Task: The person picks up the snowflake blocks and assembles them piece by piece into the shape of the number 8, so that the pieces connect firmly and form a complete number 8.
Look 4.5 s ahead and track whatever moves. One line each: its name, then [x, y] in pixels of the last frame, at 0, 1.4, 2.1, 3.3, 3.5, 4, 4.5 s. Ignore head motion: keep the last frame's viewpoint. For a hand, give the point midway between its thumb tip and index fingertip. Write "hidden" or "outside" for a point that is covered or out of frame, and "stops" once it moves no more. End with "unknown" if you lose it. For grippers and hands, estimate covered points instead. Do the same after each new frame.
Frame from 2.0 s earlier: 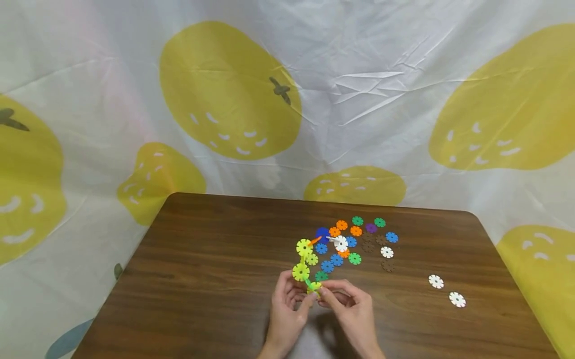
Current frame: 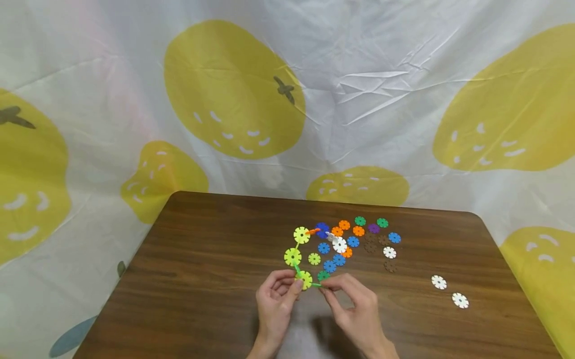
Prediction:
multicolored snowflake block chain: [310, 253] [287, 245] [284, 244] [300, 253] [302, 253] [307, 255] [311, 257]
light green snowflake block: [315, 285] [295, 274] [293, 273] [301, 282] [302, 284] [305, 285] [309, 289]
lime yellow snowflake block: [314, 258] [314, 258] [312, 266] [310, 287] [312, 288] [314, 291] [317, 292]
left hand: [302, 273] [282, 265] [280, 267] [289, 272] [291, 274] [295, 274] [297, 277]
right hand: [323, 282] [319, 259] [316, 262] [315, 277] [316, 278] [318, 280] [320, 283]

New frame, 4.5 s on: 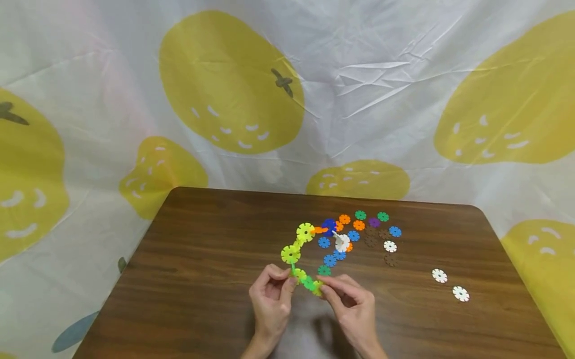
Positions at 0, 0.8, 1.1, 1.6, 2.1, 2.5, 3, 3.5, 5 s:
multicolored snowflake block chain: [311, 252] [313, 254] [320, 254] [318, 253] [304, 251] [298, 254] [293, 254] [294, 255] [302, 256]
light green snowflake block: [309, 284] [311, 286] [311, 284] [307, 278] [292, 273] [287, 277] [282, 277] [283, 278] [291, 279]
lime yellow snowflake block: [317, 287] [322, 289] [320, 289] [315, 285] [300, 281] [295, 284] [290, 284] [291, 285] [299, 286]
dark green snowflake block: [323, 270] [323, 270] [323, 270] [323, 270] [323, 270] [323, 270] [323, 270] [323, 277] [307, 292]
right hand: [320, 278] [324, 284] [321, 283] [319, 277] [312, 278] [335, 260] [325, 265] [326, 274] [315, 285]

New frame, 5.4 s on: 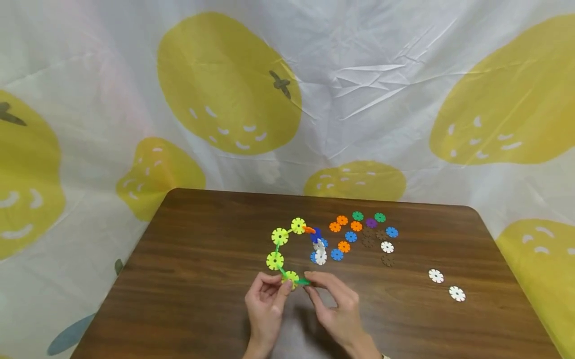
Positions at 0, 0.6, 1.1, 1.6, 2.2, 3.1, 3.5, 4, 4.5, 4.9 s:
light green snowflake block: [283, 272] [274, 273] [276, 273] [275, 273] [281, 275] [284, 264] [280, 265] [275, 260] [267, 257] [266, 256]
lime yellow snowflake block: [290, 279] [282, 279] [284, 280] [284, 279] [288, 281] [289, 275] [284, 275] [278, 272] [270, 268] [268, 267]
dark green snowflake block: [302, 282] [294, 281] [297, 283] [295, 283] [300, 286] [301, 282] [296, 281] [290, 280] [281, 276] [278, 276]
light blue snowflake block: [337, 254] [336, 255] [335, 268] [316, 283] [311, 286] [310, 285] [305, 283] [301, 285] [292, 281] [288, 281]
left hand: [290, 275] [282, 275] [283, 275] [282, 276] [287, 278] [294, 274] [305, 278] [298, 276] [289, 273] [287, 273]
right hand: [309, 276] [335, 252] [334, 264] [320, 275] [314, 276] [316, 275] [312, 277] [311, 276] [326, 264] [343, 255]

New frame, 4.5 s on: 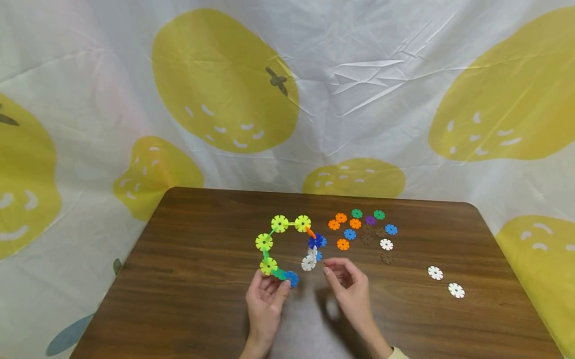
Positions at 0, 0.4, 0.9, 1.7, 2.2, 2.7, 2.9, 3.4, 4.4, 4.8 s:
light blue snowflake block: [318, 255] [318, 255] [318, 255] [318, 258] [319, 268] [325, 283] [320, 286] [311, 288] [299, 291] [298, 290]
right hand: [325, 262] [342, 253] [348, 253] [320, 256] [326, 264] [328, 274] [325, 276] [316, 279] [309, 282] [309, 282]

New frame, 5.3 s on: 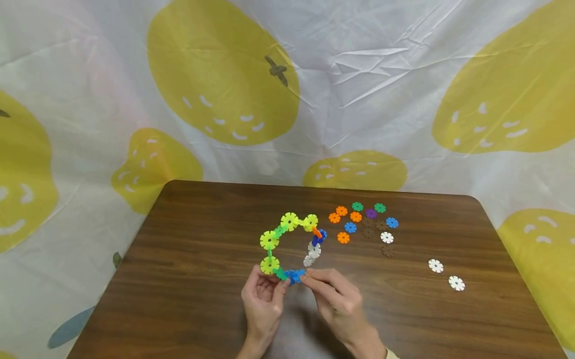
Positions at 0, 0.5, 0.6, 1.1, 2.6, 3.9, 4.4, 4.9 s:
multicolored snowflake block chain: [292, 247] [280, 241] [278, 240] [277, 240] [286, 238] [299, 236] [289, 240] [288, 241]
light green snowflake block: [270, 253] [258, 243] [256, 243] [255, 243] [262, 238] [274, 231] [267, 230] [267, 229]
lime yellow snowflake block: [270, 265] [258, 255] [257, 255] [255, 256] [262, 250] [272, 243] [263, 242] [261, 241]
dark green snowflake block: [280, 274] [269, 265] [266, 265] [266, 264] [272, 260] [280, 255] [269, 255] [267, 255]
light blue snowflake block: [292, 277] [279, 270] [277, 269] [277, 268] [283, 265] [287, 262] [274, 264] [272, 264]
light blue snowflake block: [300, 274] [291, 269] [290, 268] [289, 268] [295, 265] [300, 264] [288, 268] [286, 269]
light blue snowflake block: [323, 234] [323, 234] [323, 234] [320, 234] [309, 264] [311, 264] [301, 269] [299, 271]
left hand: [287, 270] [277, 265] [275, 265] [274, 265] [280, 260] [299, 261] [294, 262] [291, 264]
right hand: [307, 274] [321, 250] [325, 241] [321, 232] [314, 255] [318, 259] [330, 253] [385, 228]

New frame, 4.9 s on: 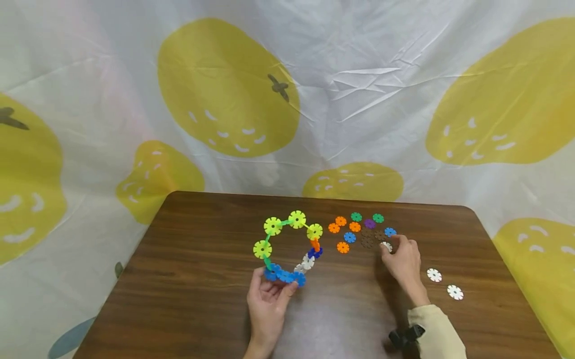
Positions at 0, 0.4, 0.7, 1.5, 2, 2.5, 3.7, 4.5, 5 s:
white snowflake block: [386, 246] [386, 246] [377, 248] [320, 271] [313, 277] [311, 280] [301, 275] [306, 279] [309, 277]
right hand: [384, 238] [385, 242] [377, 243] [327, 266] [321, 273] [320, 272] [321, 267] [323, 274] [325, 270]

